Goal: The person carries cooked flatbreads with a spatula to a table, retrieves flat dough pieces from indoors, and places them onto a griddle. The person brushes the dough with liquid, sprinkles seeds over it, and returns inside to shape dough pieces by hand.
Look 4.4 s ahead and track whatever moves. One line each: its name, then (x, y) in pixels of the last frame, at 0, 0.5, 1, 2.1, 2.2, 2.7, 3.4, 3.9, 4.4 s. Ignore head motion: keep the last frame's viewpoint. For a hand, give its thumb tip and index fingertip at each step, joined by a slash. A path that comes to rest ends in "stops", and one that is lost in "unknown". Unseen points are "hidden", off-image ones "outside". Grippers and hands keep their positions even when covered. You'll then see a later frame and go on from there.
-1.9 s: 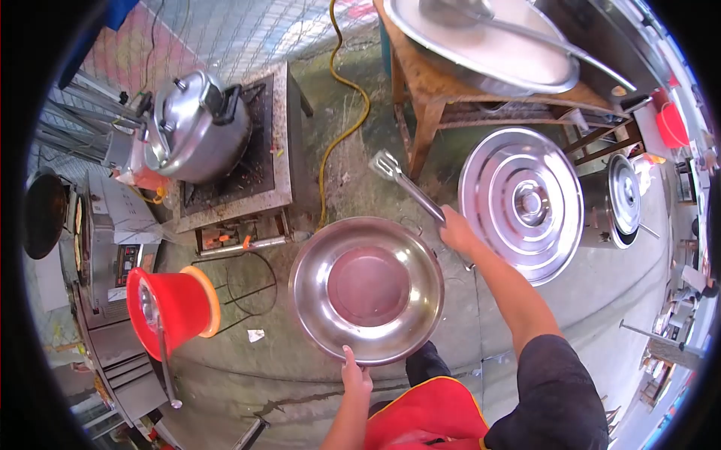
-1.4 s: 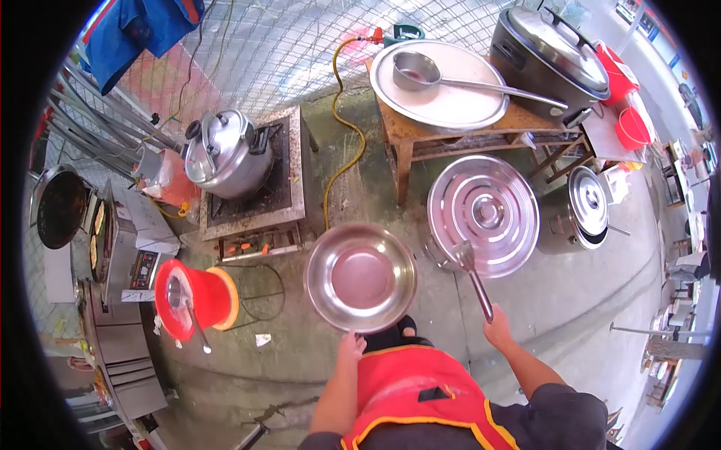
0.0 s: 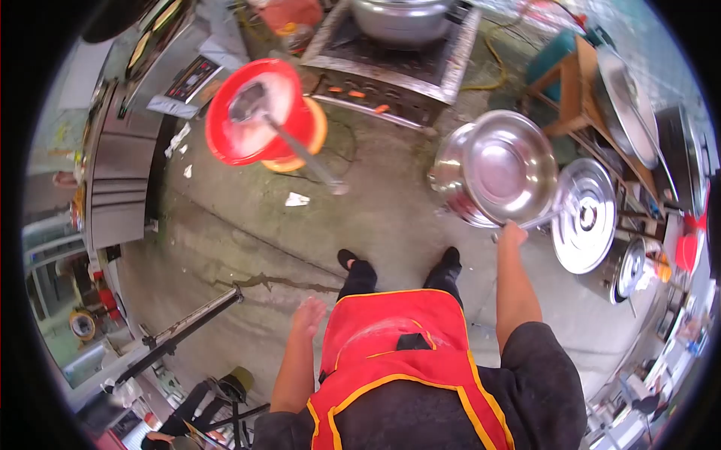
metal spatula tongs: (535, 222) (622, 160) (164, 29) (130, 47) (135, 38) (146, 33) (132, 14) (94, 133) (158, 331)
cooked seeded flatbread: hidden (138, 51) (138, 51) (130, 42) (136, 30) (145, 18) (130, 7) (84, 101) (147, 338)
cooked seeded flatbread: hidden hidden (164, 13) (164, 13) (164, 13) (164, 13) outside (96, 101) (171, 348)
left hand: (309, 296)/(313, 295) (202, 262)/(209, 260) (140, 213)/(146, 213) (123, 166)/(125, 169) (121, 157)/(124, 158) (116, 122)/(119, 121) (124, 137)/(126, 137) (141, 128)/(141, 130) (170, 163)/(174, 162)
right hand: (505, 221)/(512, 224) (558, 174)/(574, 186) (164, 52)/(168, 52) (130, 51)/(130, 53) (133, 43)/(133, 47) (143, 38)/(145, 42) (129, 26)/(132, 26) (92, 147)/(97, 146) (148, 318)/(151, 314)

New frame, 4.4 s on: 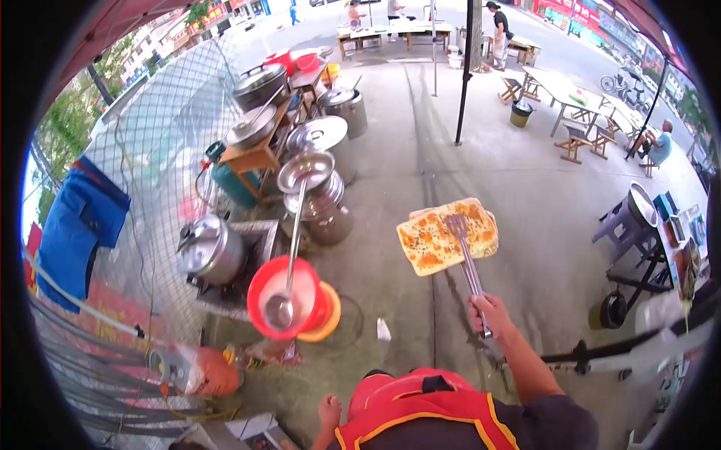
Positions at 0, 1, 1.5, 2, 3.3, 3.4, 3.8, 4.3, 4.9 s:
metal spatula tongs: (469, 270) (454, 79) (421, 49) (413, 35) (421, 23) stops
cooked seeded flatbread: (447, 237) (446, 76) (416, 51) (409, 39) (421, 29) (422, 28) (426, 28) (425, 29) (420, 25)
cooked seeded flatbread: (453, 229) (448, 78) (418, 52) (411, 40) (423, 29) (424, 28) (427, 28) (426, 29) (422, 26)
left hand: (335, 400)/(336, 397) (385, 154)/(382, 159) (366, 102)/(366, 104) (377, 82)/(375, 83) (390, 47)/(389, 49) (393, 38)/(392, 40) (404, 32)/(403, 33) (408, 37)/(407, 38) (420, 32)/(420, 34)
right hand: (473, 297)/(469, 302) (458, 84)/(457, 88) (423, 52)/(423, 54) (414, 36)/(414, 38) (421, 24)/(420, 25) (422, 23)/(421, 24) (426, 22)/(426, 23) (426, 23)/(426, 24) (420, 23)/(421, 24)

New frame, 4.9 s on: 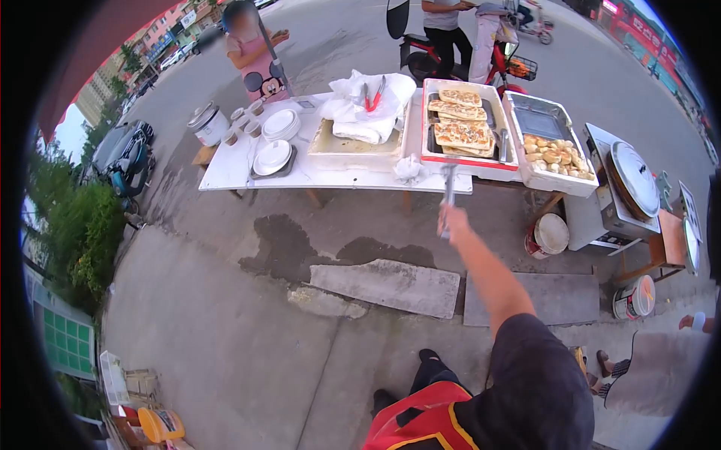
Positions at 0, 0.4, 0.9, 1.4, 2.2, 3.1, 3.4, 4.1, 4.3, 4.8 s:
metal spatula tongs: (448, 197) (304, 430) outside outside hidden hidden hidden hidden hidden hidden
left hand: (345, 439)/(343, 438) outside outside outside unknown
right hand: (441, 207)/(440, 219) (346, 423)/(355, 415) (332, 378)/(327, 376) outside unknown

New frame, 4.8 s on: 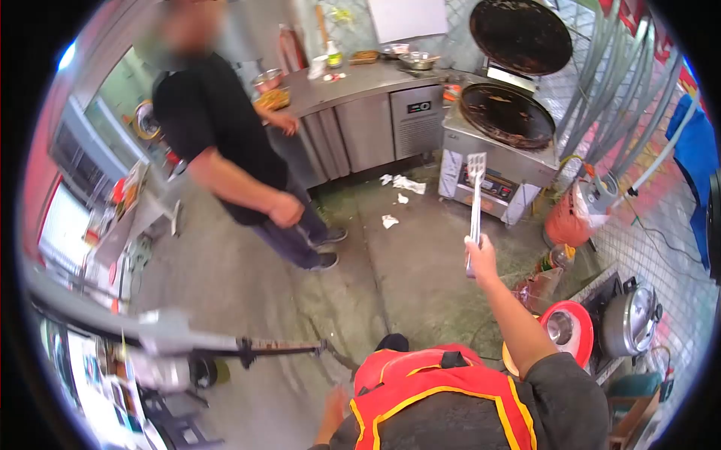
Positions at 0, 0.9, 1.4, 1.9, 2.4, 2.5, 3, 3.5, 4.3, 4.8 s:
metal spatula tongs: (474, 210) (427, 47) (410, 43) (417, 59) (377, 51) (367, 50) (306, 47) hidden hidden hidden
left hand: (345, 394)/(342, 395) (371, 239)/(373, 242) (356, 201)/(360, 203) (364, 178)/(370, 182) (335, 192)/(342, 199) (324, 191)/(328, 198) (258, 189)/(261, 192) (210, 231)/(212, 236) (168, 185)/(169, 190) (171, 176)/(171, 179)
right hand: (468, 241)/(469, 242) (430, 71)/(435, 71) (416, 59)/(424, 59) (421, 65)/(421, 64) (382, 65)/(386, 57) (369, 69)/(371, 60) (268, 116)/(262, 111) (204, 140)/(202, 138) (179, 133)/(179, 131) (177, 118)/(177, 117)

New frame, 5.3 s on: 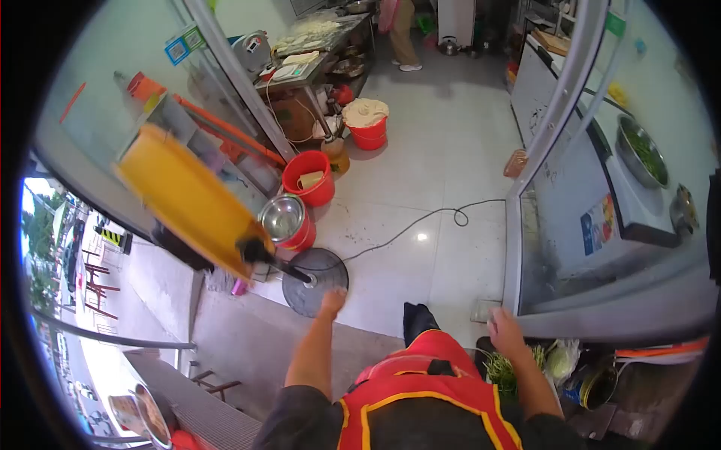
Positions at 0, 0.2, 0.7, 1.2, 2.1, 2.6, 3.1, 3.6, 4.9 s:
stack of flat dough sheets: (301, 57) (301, 57) (301, 57) (301, 57) (300, 57) (300, 64) (311, 28) (406, 50) (383, 334)
left hand: (342, 296)/(342, 296) (349, 296)/(347, 297) (366, 156)/(364, 160) (337, 52)/(340, 58) (306, 52)/(306, 58) (304, 56)/(306, 61) (323, 21)/(319, 26) unknown
right hand: (491, 325)/(493, 311) (473, 203)/(471, 189) (472, 130)/(473, 128) (466, 70)/(466, 69) (312, 37)/(307, 38) (291, 59)/(289, 64) (305, 18)/(298, 22) (388, 41)/(386, 46) (321, 315)/(347, 336)

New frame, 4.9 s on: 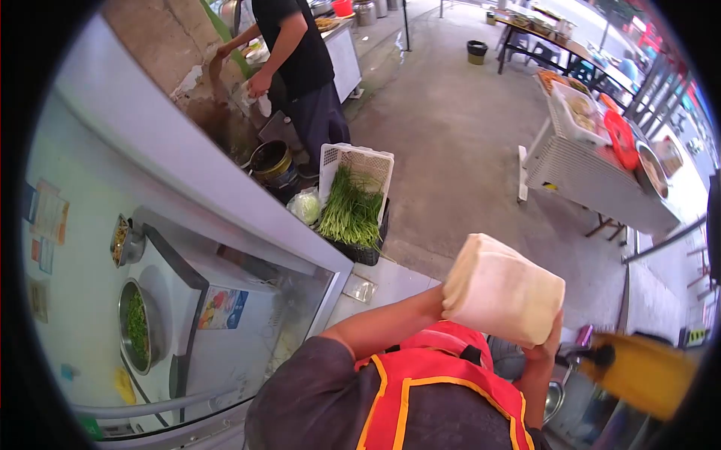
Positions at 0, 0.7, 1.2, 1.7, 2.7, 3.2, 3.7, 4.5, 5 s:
stack of flat dough sheets: (504, 290) (456, 52) (443, 15) outside outside (297, 5) (277, 16) stops
right hand: (561, 307)/(540, 290) (486, 68)/(475, 76) (466, 25)/(460, 31) (413, 5)/(410, 11) outside (299, 6)/(297, 9) (279, 20)/(278, 22) stops

